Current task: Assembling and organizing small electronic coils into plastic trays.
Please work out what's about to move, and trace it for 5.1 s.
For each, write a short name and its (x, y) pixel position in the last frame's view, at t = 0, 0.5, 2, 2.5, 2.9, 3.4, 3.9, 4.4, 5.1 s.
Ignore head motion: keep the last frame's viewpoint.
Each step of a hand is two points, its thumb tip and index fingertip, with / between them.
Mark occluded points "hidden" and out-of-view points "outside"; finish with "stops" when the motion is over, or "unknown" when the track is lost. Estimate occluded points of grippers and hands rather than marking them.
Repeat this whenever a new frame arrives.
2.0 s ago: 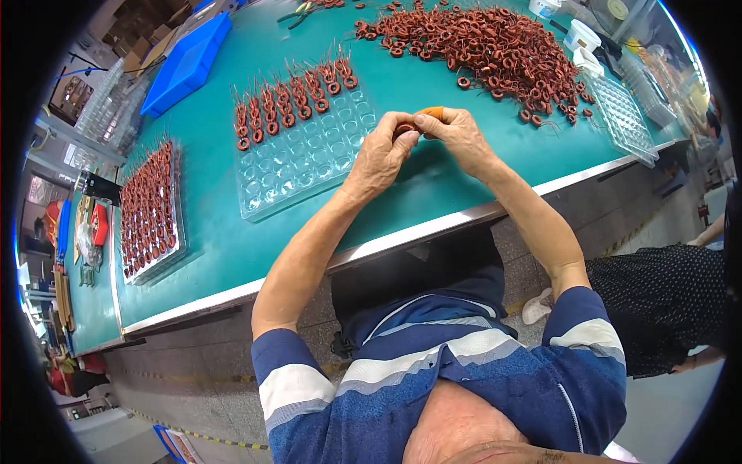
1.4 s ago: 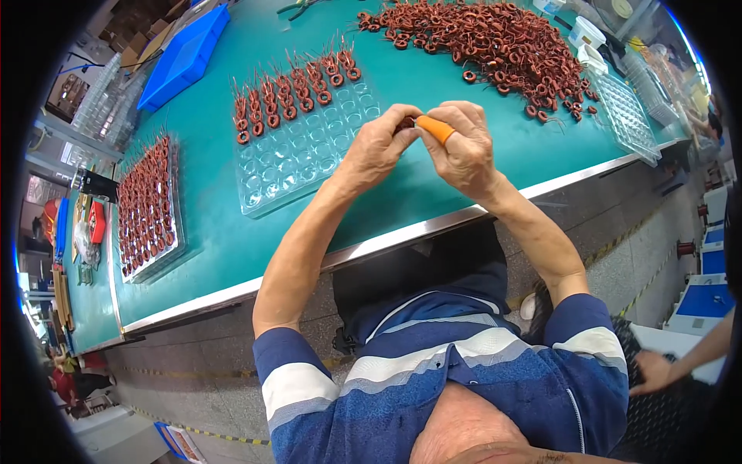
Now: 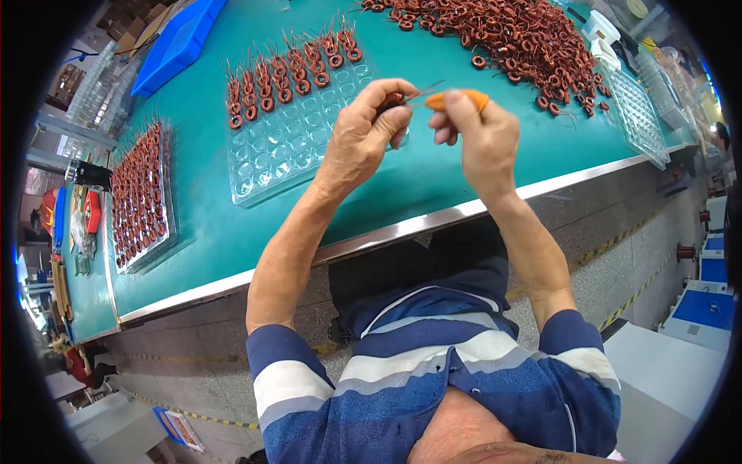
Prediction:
red wire-wound ring coil: (392, 102) (425, 127) (403, 122) (416, 118) (409, 146) (398, 116) (395, 108) (402, 111) (401, 120)
left hand: (405, 110)/(411, 95) (412, 97)/(433, 132) (413, 127)/(410, 107) (412, 129)/(412, 114) (414, 158)/(412, 137) (403, 114)/(409, 98) (397, 107)/(407, 107) (400, 107)/(410, 106) (411, 118)/(415, 115)
right hand: (448, 93)/(430, 104) (457, 101)/(455, 80) (426, 118)/(423, 131) (432, 121)/(423, 123) (427, 134)/(425, 142) (429, 104)/(430, 112) (418, 100)/(427, 84) (440, 93)/(424, 93) (431, 114)/(443, 95)

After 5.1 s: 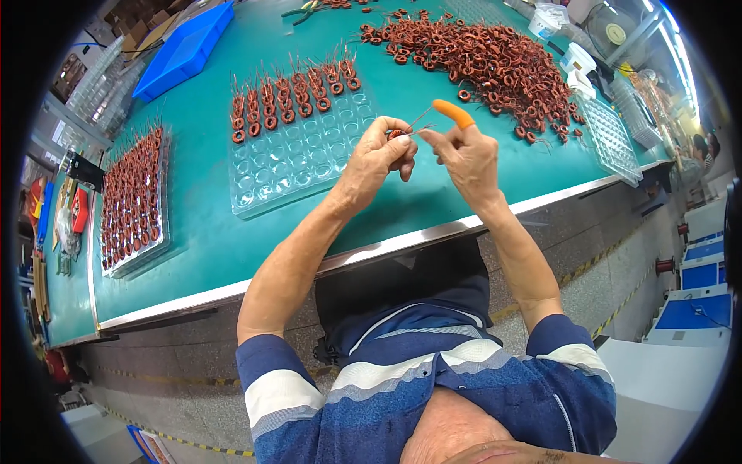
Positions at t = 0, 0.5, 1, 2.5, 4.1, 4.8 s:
red wire-wound ring coil: (398, 137) (385, 79) (344, 87) hidden hidden hidden
left hand: (407, 135)/(410, 133) (418, 151)/(408, 132) (422, 159)/(414, 140) (394, 124)/(401, 135) (406, 109)/(411, 116) (396, 115)/(396, 113)
right hand: (425, 133)/(435, 117) (403, 65)/(399, 62) (338, 85)/(333, 77) (407, 128)/(397, 124) (426, 111)/(423, 101) (424, 103)/(412, 102)

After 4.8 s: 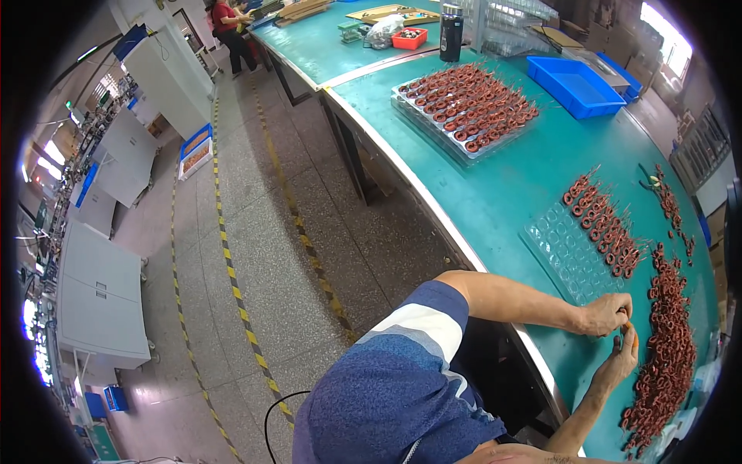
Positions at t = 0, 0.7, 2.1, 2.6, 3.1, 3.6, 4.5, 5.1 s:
red wire-wound ring coil: hidden (621, 304) hidden (619, 312) (597, 307) (621, 316) (617, 310) (622, 316)
left hand: (623, 317)/(624, 316) (623, 315)/(627, 308) (626, 327)/(625, 328) (620, 320)/(622, 308) (597, 322)/(605, 314) (626, 318)/(629, 317) (623, 310)/(620, 319) (626, 309)/(620, 324)
right hand: (634, 330)/(630, 321) (633, 323)/(621, 320) (637, 339)/(632, 333) (630, 325)/(620, 323) (613, 315)/(604, 318) (635, 327)/(626, 328) (635, 323)/(634, 320) (625, 325)/(640, 324)

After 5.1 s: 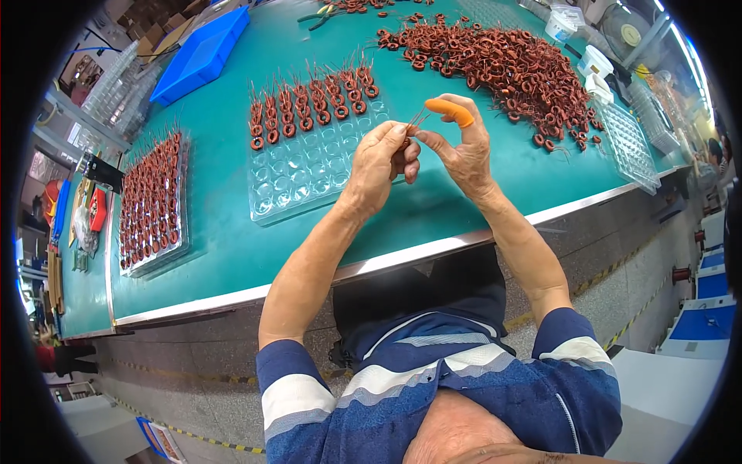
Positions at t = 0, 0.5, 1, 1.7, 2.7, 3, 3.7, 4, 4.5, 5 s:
red wire-wound ring coil: (407, 131) (410, 139) (407, 128) (389, 93) (378, 103) stops
red wire-wound ring coil: hidden hidden hidden hidden hidden (497, 66) (409, 132) (396, 123) (385, 128) (373, 134)
left hand: (400, 124)/(416, 136) (406, 127)/(421, 140) (397, 124)/(413, 132) (425, 150)/(415, 134) (419, 157)/(422, 148) (414, 135)/(416, 125) (416, 130)/(422, 124) (403, 123)/(405, 117) (371, 126)/(380, 129) (384, 134)/(387, 122)
right hand: (419, 132)/(430, 109) (419, 136)/(430, 119) (437, 120)/(444, 101) (403, 79)/(400, 76) (493, 72)/(490, 70) (500, 53)/(492, 47) (427, 97)/(423, 97) (415, 101)/(416, 100) (393, 126)/(390, 121) (404, 105)/(397, 113)

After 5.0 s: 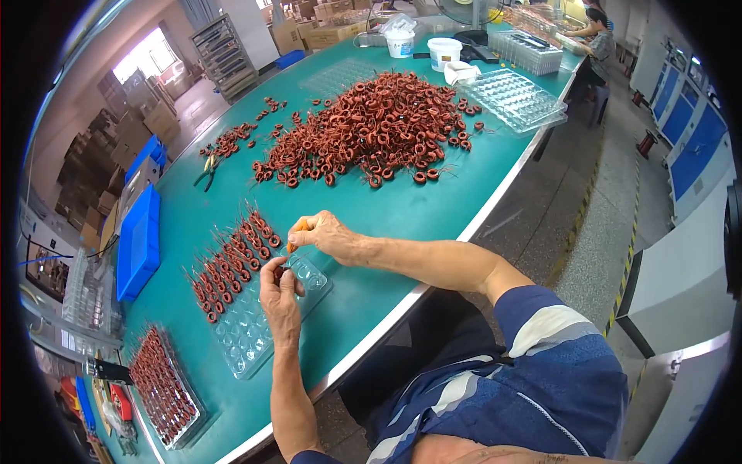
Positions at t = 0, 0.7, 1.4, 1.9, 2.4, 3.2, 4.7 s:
left hand: (287, 270)/(285, 258) (276, 266)/(273, 255) (282, 265)/(290, 258) (262, 270)/(266, 260) (286, 272)/(285, 265) (311, 287)/(307, 276) (284, 264)/(292, 257)
right hand: (289, 236)/(290, 244) (284, 246)/(288, 256) (287, 241)/(293, 245) (287, 232)/(292, 240) (285, 256)/(292, 266) (305, 263)/(311, 268) (288, 257)/(295, 254)

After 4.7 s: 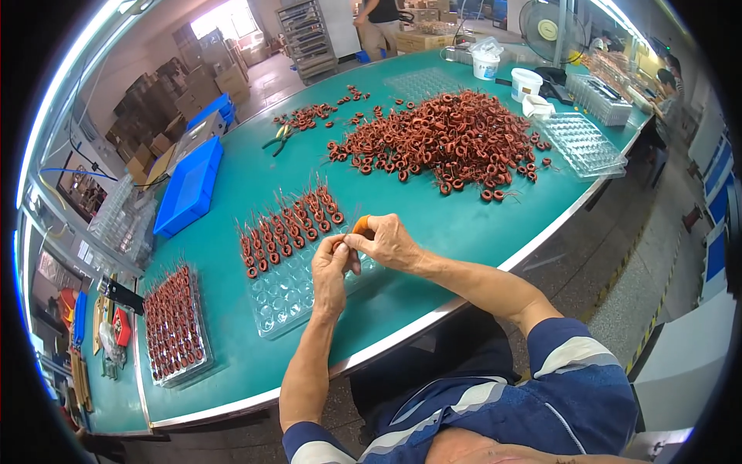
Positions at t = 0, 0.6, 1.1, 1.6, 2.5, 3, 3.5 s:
left hand: (343, 242)/(351, 238) (340, 240)/(347, 238) (358, 242)/(357, 236) (385, 258)/(385, 250) (389, 256)/(390, 249) (382, 257)/(383, 249) (374, 256)/(375, 248)
right hand: (349, 237)/(354, 236) (351, 231)/(355, 231) (359, 208)/(356, 204) (343, 218)/(340, 217) (427, 135)/(424, 134) (419, 117)/(421, 111) (414, 115)/(413, 114)

